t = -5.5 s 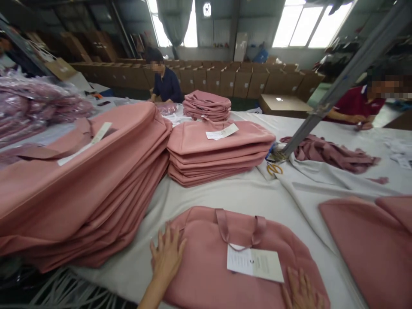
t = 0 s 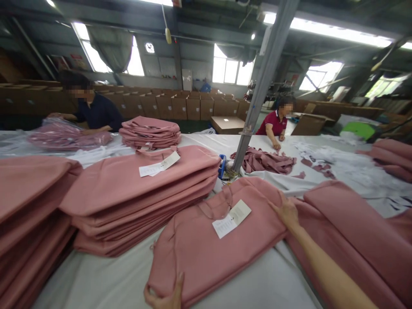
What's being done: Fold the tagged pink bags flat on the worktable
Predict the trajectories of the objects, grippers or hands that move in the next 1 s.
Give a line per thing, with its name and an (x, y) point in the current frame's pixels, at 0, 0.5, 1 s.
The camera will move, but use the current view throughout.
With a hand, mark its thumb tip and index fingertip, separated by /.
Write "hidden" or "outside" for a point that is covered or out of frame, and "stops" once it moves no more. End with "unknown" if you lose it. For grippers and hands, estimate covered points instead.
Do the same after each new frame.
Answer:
pink bag with white paper tags: (216, 238) (235, 227) (226, 230)
left hand: (178, 275)/(144, 285) (179, 268)/(151, 279) (180, 265)/(149, 275)

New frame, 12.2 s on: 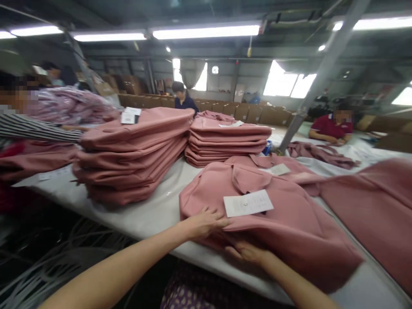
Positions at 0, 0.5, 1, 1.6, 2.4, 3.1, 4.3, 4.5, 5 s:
pink bag with white and black tags: (257, 216) (248, 216) (235, 213) (238, 215) (250, 219) (243, 219) (256, 223) (258, 224) (261, 221)
left hand: (218, 229)/(233, 223) (269, 239)/(281, 220) (285, 264)/(312, 260) (275, 268)/(304, 265) (193, 234)/(213, 229) (245, 254)/(245, 249) (260, 270)/(272, 259) (260, 267)/(267, 258) (211, 236)/(220, 222)
right hand: (223, 254)/(212, 236) (290, 291)/(289, 294) (308, 258)/(317, 267) (334, 279)/(317, 247) (340, 288)/(312, 262) (325, 295)/(310, 269) (299, 271)/(288, 244) (300, 267)/(289, 244) (302, 265)/(291, 244)

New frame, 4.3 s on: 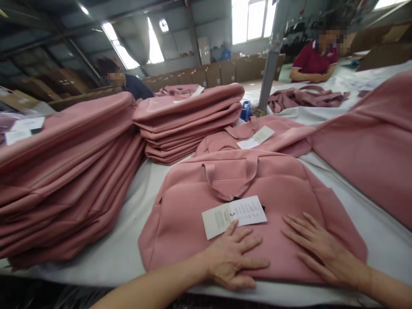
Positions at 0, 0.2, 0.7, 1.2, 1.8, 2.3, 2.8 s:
pink bag with white and black tags: (245, 216) (247, 217) (248, 215) (243, 211) (228, 228) (229, 217) (234, 248)
left hand: (255, 288)/(268, 264) (255, 282)/(263, 261) (190, 259)/(199, 234) (186, 248)/(196, 229) (170, 229)/(141, 217) (172, 218)/(151, 214) (158, 251)/(131, 243)
right hand: (302, 255)/(285, 232) (302, 251)/(286, 230) (304, 250)/(288, 231) (303, 247)/(285, 230) (323, 214)/(356, 202) (312, 206)/(328, 201) (329, 237)/(343, 234)

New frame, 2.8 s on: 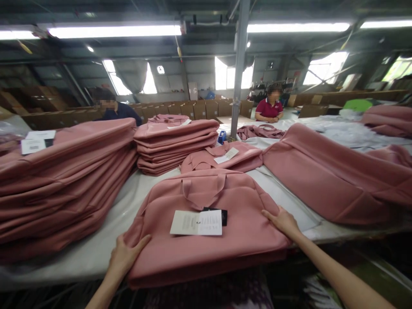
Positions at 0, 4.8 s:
left hand: (147, 233)/(122, 231) (165, 240)/(172, 222)
right hand: (263, 210)/(274, 210) (207, 221)/(204, 209)

